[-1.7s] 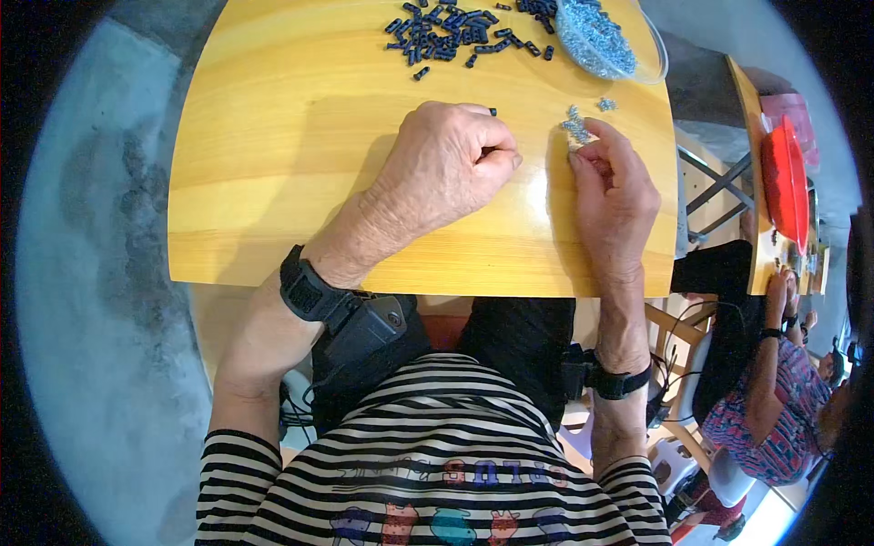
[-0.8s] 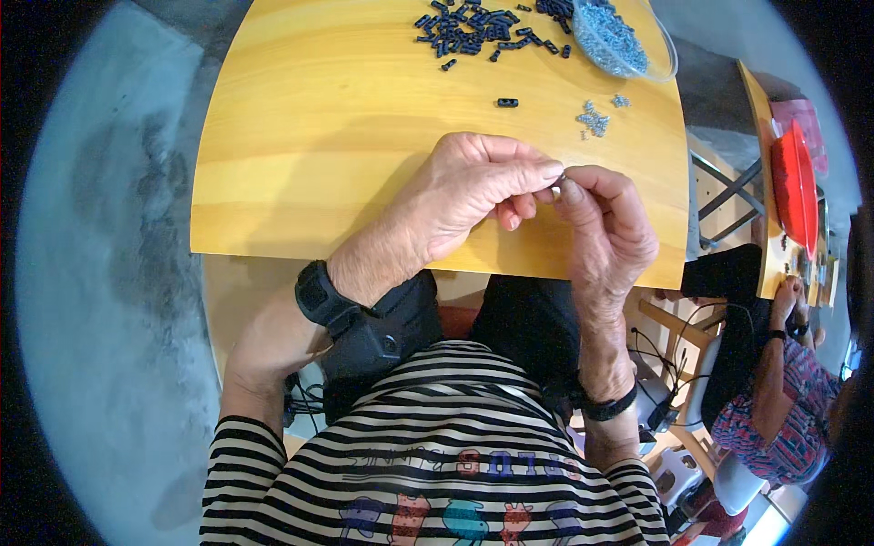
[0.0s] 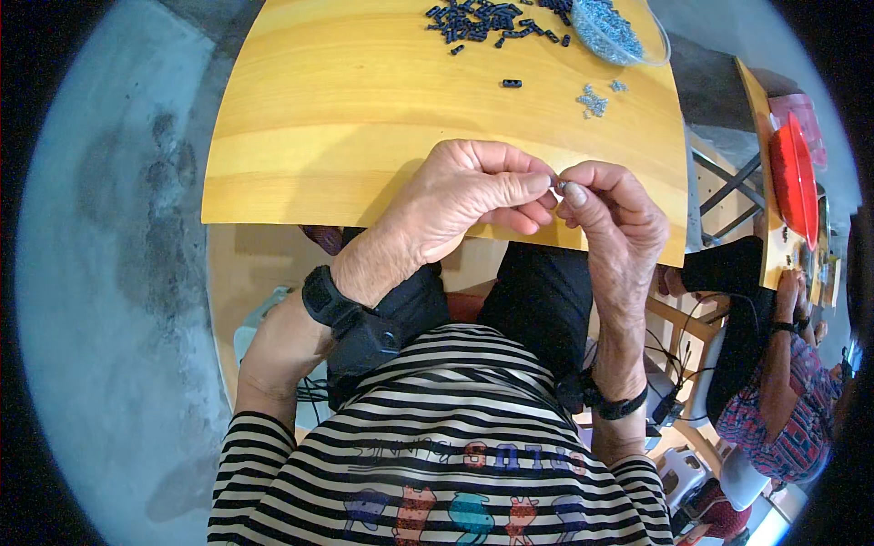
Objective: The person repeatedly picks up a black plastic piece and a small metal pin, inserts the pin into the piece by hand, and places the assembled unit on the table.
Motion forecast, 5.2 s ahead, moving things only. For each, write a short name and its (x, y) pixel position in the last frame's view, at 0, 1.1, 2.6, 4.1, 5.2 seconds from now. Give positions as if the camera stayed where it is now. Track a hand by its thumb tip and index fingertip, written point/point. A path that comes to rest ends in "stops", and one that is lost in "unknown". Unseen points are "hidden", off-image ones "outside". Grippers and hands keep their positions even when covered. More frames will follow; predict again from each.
black plastic barrel piece: (511, 83) hidden (569, 173) (574, 186) (567, 201)
small metal spring pin: (560, 187) hidden (591, 176) (580, 185) hidden
left hand: (542, 176)/(550, 178) (565, 106)/(569, 95) (560, 183)/(567, 166) (553, 180)/(561, 175) (563, 205)/(565, 201)
right hand: (571, 189)/(569, 176) (593, 164)/(596, 161) (595, 179)/(595, 162) (586, 187)/(594, 181) (573, 199)/(579, 193)

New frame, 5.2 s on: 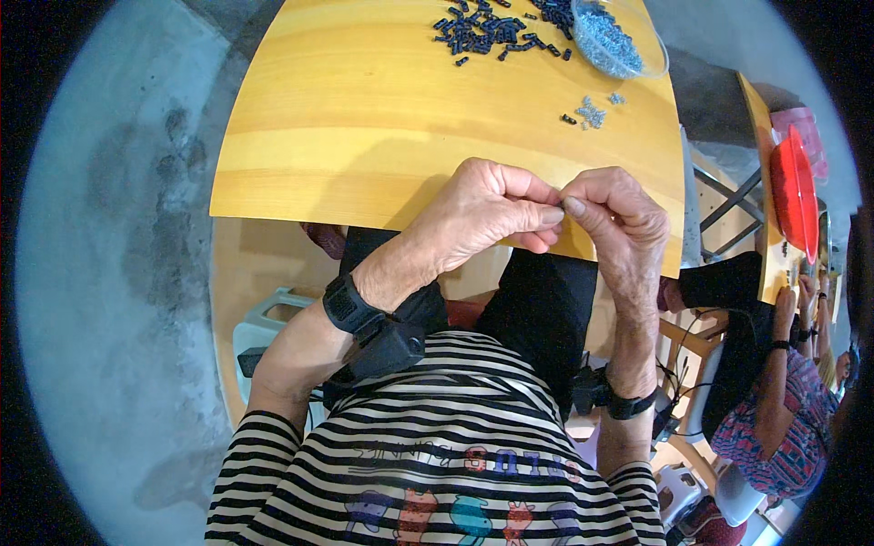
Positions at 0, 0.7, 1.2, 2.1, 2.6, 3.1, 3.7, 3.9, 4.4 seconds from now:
black plastic barrel piece: (561, 205) (565, 190) (560, 181) (553, 187) stops
small black plastic plunger piece: (568, 119) (568, 119) (568, 119) (568, 119) (568, 119) (568, 119) (565, 116) (566, 127) (569, 167)
left hand: (558, 209)/(560, 206) (561, 200)/(558, 196) (556, 188)/(557, 185) (555, 196)/(556, 191) (543, 194)/(549, 193) stops
right hand: (568, 204)/(573, 198) (575, 196)/(578, 187) (583, 201)/(586, 176) (576, 197)/(572, 186) (611, 123)/(611, 114) (595, 123)/(595, 114) (576, 121)/(577, 108) (569, 118)/(567, 106) (586, 163)/(564, 149)

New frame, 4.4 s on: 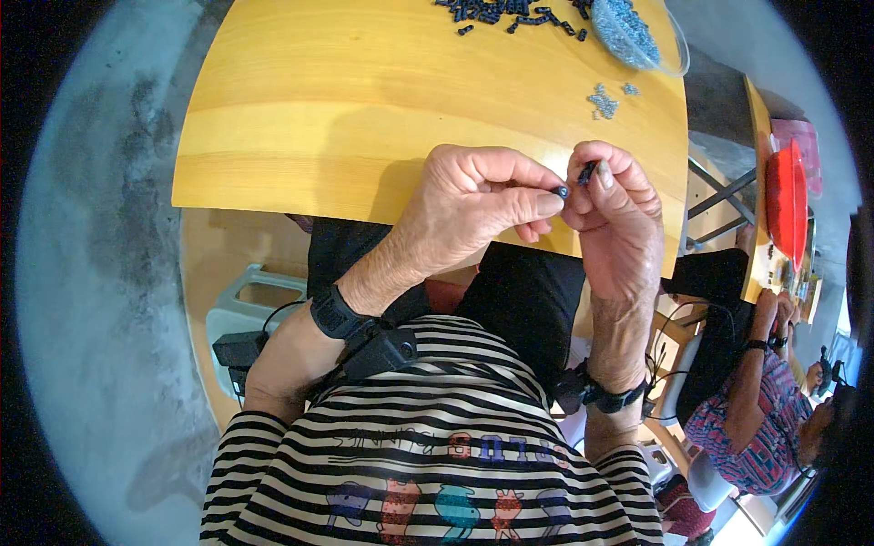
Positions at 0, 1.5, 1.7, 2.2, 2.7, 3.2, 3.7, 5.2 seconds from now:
black plastic barrel piece: (560, 192) (561, 189) (559, 184) (557, 180) (553, 183) (556, 174) (560, 181) (562, 200)
small black plastic plunger piece: (587, 172) (572, 183) (569, 181) (565, 179) (559, 183) (565, 175) (570, 179) (569, 197)
left hand: (553, 202)/(558, 191) (556, 200)/(559, 191) (556, 195)/(558, 189) (555, 188)/(559, 185) (549, 189)/(555, 184) (552, 184)/(556, 181) (554, 190)/(558, 182) (555, 211)/(560, 202)
right hand: (604, 167)/(580, 147) (572, 185)/(569, 172) (567, 180)/(566, 170) (563, 173)/(559, 165) (555, 176)/(554, 166) (564, 173)/(558, 157) (579, 173)/(567, 150) (578, 172)/(544, 166)

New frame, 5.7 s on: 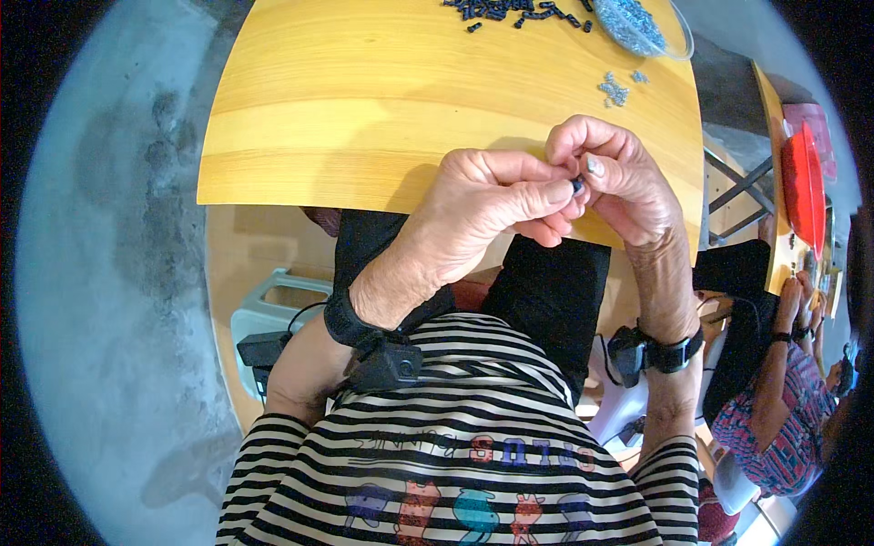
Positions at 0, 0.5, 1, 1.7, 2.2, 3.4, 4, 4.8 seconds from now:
black plastic barrel piece: (576, 186) (573, 199) (579, 190) (569, 162) hidden (557, 155) (554, 100) hidden
small black plastic plunger piece: (579, 182) (580, 191) (582, 185) hidden hidden (561, 155) (558, 99) hidden
left hand: (562, 184)/(571, 187) (562, 185)/(575, 196) (566, 193)/(575, 195) (564, 177)/(571, 157) (555, 160)/(548, 150) (550, 166)/(545, 153) (549, 111)/(545, 98) (550, 100)/(545, 96)
right hand: (591, 158)/(556, 154) (597, 169)/(548, 154) (593, 170)/(559, 163) (568, 158)/(553, 132) (549, 152)/(547, 132) (661, 35)/(579, 26) outside outside

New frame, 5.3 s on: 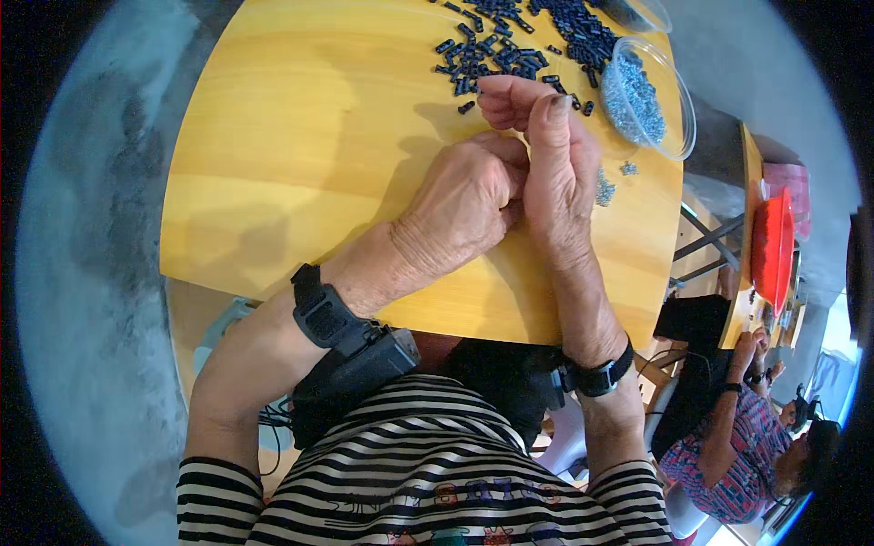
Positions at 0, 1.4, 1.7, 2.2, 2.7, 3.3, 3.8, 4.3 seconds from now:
black plastic barrel piece: hidden (555, 196) (561, 204) (567, 211) (575, 215) (578, 253) (564, 234) (570, 238)
small black plastic plunger piece: hidden (561, 197) (567, 205) (578, 209) (584, 215) (575, 242) hidden hidden
left hand: (524, 203)/(528, 194) (543, 198)/(544, 190) (548, 207)/(548, 199) (566, 204)/(551, 220) (564, 217)/(552, 225) (574, 255)/(565, 255) (569, 225)/(556, 239) (565, 231)/(555, 242)
right hand: (558, 92)/(491, 89) (640, 178)/(614, 160) (574, 222)/(581, 190) (582, 212)/(577, 200) (592, 215)/(579, 204) (587, 228)/(572, 222) (571, 220)/(563, 209) (531, 258)/(565, 202)

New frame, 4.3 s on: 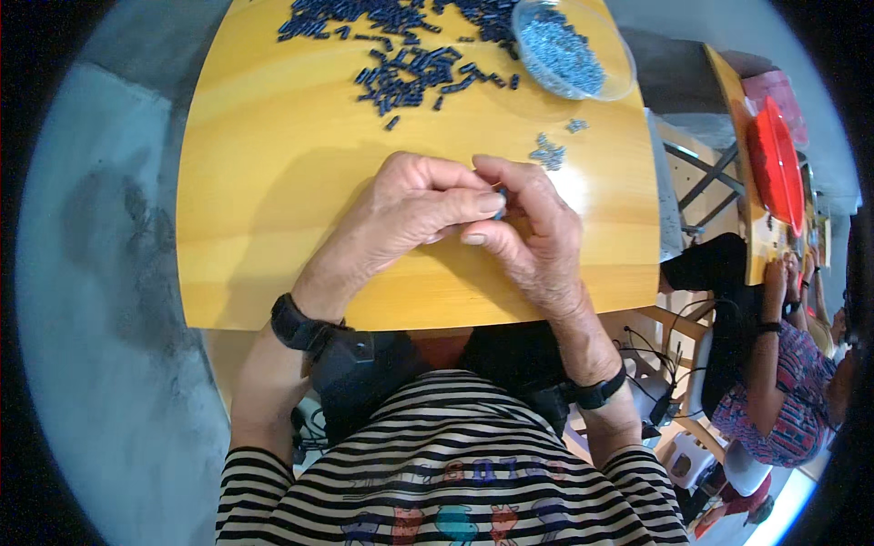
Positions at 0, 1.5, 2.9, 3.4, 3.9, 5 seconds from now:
left hand: (492, 201)/(490, 215) (497, 227)/(502, 229) (468, 219)/(462, 221) (481, 218)/(472, 216) (471, 230)/(466, 229) (375, 125)/(374, 115)
right hand: (462, 236)/(484, 174) (475, 220)/(482, 175) (466, 230)/(494, 211) (469, 224)/(494, 201) (475, 234)/(493, 223) (684, 188)/(686, 175)

